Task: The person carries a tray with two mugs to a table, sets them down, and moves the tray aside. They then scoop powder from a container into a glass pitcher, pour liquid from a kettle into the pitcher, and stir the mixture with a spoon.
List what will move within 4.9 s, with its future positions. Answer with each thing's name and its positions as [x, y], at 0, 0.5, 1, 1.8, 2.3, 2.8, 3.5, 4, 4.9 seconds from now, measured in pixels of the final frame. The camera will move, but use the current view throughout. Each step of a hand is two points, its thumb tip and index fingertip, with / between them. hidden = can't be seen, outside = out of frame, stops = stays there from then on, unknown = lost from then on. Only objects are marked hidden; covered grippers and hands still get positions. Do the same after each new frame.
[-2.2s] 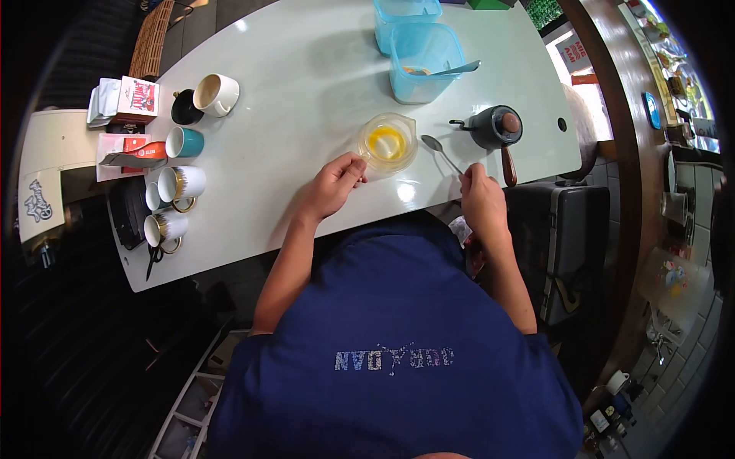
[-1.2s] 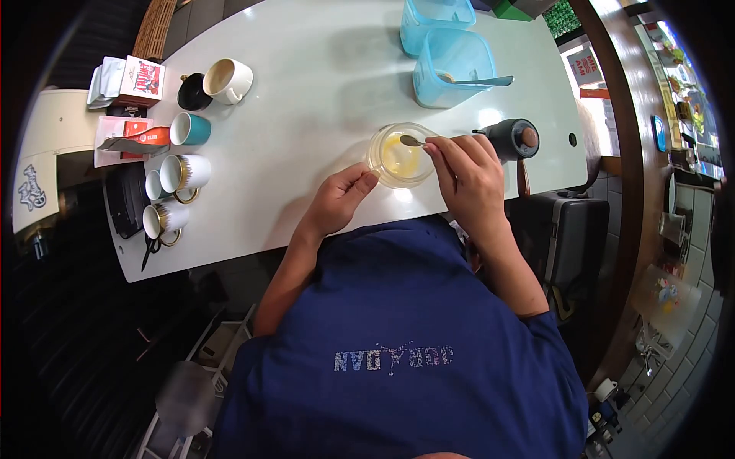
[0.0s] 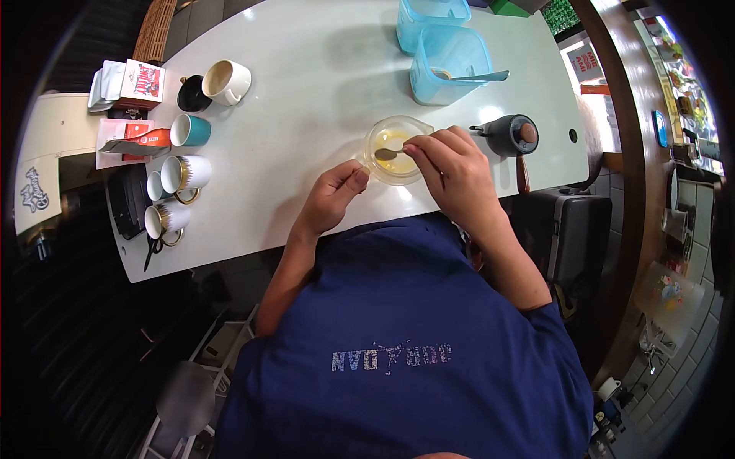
small metal spoon: [397, 153] [396, 144] [405, 130] [407, 130] [396, 135] [395, 138] [407, 147] [405, 147] [390, 141]
right hand: [412, 148]/[416, 144] [413, 144]/[417, 139] [414, 137]/[419, 131] [413, 136]/[418, 130] [407, 139]/[413, 134] [407, 138]/[411, 134] [408, 137]/[415, 133] [405, 136]/[413, 132] [403, 135]/[407, 131]

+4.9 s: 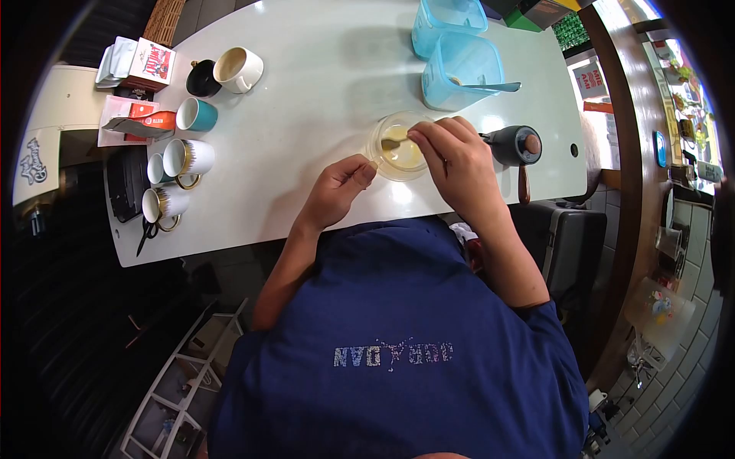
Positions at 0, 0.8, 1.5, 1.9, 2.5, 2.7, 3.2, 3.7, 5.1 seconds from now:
small metal spoon: [401, 141] [421, 150] [416, 150] [422, 148] [417, 126] stops
long metal spoon: [486, 86] [486, 86] [486, 86] [486, 86] [486, 86] [484, 86] [476, 83] [494, 80] [505, 73]
glass pitcher: [402, 147] [401, 147] [403, 146] [413, 141] [411, 135] stops
left hand: [372, 165]/[372, 180] [371, 166]/[373, 181] [373, 162]/[370, 180] [386, 155]/[384, 173] [381, 149]/[378, 166] [381, 148]/[381, 163] [382, 148]/[381, 164] [382, 151]/[381, 166] [359, 142]/[367, 156]
right hand: [416, 135]/[421, 132] [423, 138]/[429, 135] [434, 136]/[437, 134] [442, 138]/[449, 125] [508, 105]/[521, 117] [502, 82]/[517, 72] [504, 72]/[505, 69] [539, 76]/[532, 76] [542, 73]/[538, 69]

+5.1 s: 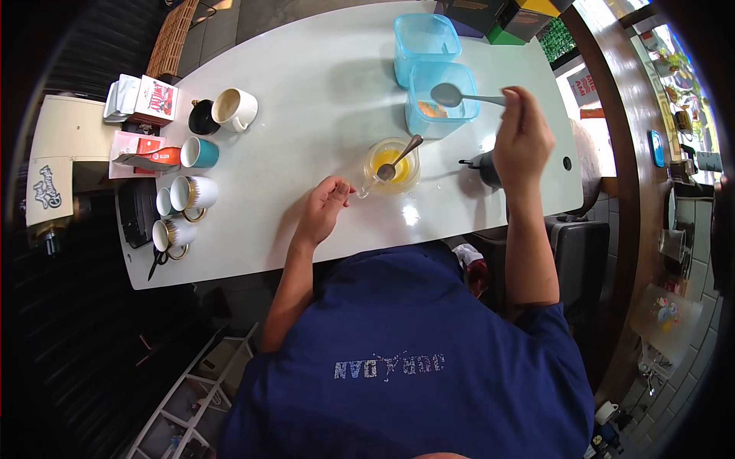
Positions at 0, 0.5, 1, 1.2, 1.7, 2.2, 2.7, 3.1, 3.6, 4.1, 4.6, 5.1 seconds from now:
long metal spoon: [477, 98] [448, 102] [483, 94] [496, 93] [455, 166] [508, 100] [453, 103] [456, 100] [481, 93] [455, 106] [487, 92] [446, 162]
right hand: [511, 93]/[508, 89] [472, 78]/[472, 79] [540, 86]/[530, 87] [572, 99]/[555, 94] [508, 205]/[509, 198] [577, 130]/[563, 121] [475, 76]/[475, 75] [496, 79]/[492, 79] [536, 83]/[526, 82] [482, 81]/[481, 85] [553, 90]/[538, 89] [514, 177]/[509, 172]

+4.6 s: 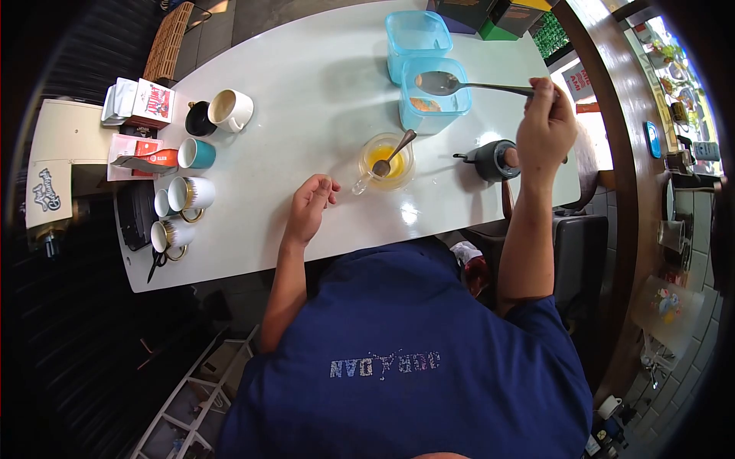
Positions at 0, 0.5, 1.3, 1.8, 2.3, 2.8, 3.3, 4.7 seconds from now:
long metal spoon: [478, 85] [439, 154] [448, 96] [442, 96] [489, 85] [444, 151] [462, 97] [455, 108]
left hand: [328, 177]/[338, 187] [330, 178]/[341, 188] [325, 183]/[336, 193] [321, 182]/[334, 193] [328, 178]/[339, 188] [328, 178]/[338, 189] [327, 178]/[338, 189] [407, 141]/[404, 127]
right hand: [543, 79]/[529, 80] [507, 166]/[502, 162] [482, 72]/[481, 71] [475, 69]/[472, 71] [569, 89]/[550, 86] [521, 180]/[511, 167] [509, 89]/[502, 87] [507, 186]/[494, 197]

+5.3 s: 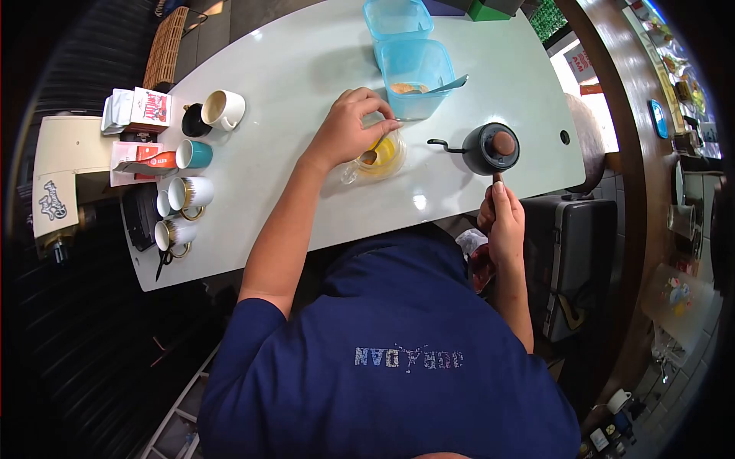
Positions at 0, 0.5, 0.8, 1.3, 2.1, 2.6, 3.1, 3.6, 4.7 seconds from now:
small metal spoon: [377, 143] [372, 136] [369, 141] [371, 142] [366, 140] [360, 136] [368, 144] [367, 145] [366, 133]
black gooseneck kettle: [490, 148] [469, 134] [456, 130] [448, 126] [450, 132] [454, 135] [460, 132] [462, 128] [459, 122]
left hand: [396, 122]/[386, 115] [355, 112]/[352, 108] [351, 117]/[350, 113] [352, 123]/[349, 116] [345, 121]/[340, 115] [338, 119]/[335, 112] [352, 125]/[350, 118] stops
right hand: [499, 181]/[488, 196] [477, 173]/[464, 189] [464, 172]/[453, 188] [455, 169]/[449, 188] [459, 173]/[452, 190] [462, 176]/[456, 193] [468, 175]/[459, 194] [470, 172]/[461, 191] [468, 167]/[458, 182]

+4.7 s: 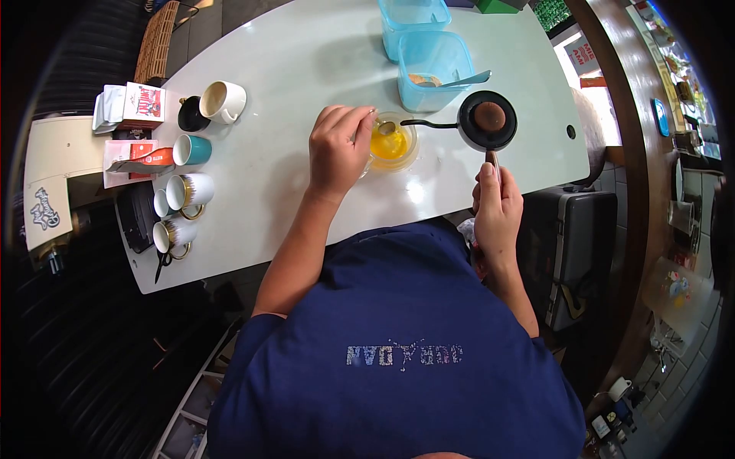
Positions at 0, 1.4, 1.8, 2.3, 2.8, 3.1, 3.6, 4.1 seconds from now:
small metal spoon: [381, 126] [373, 145] [384, 127] [374, 143] [388, 133] [373, 145] [379, 128] [376, 140]

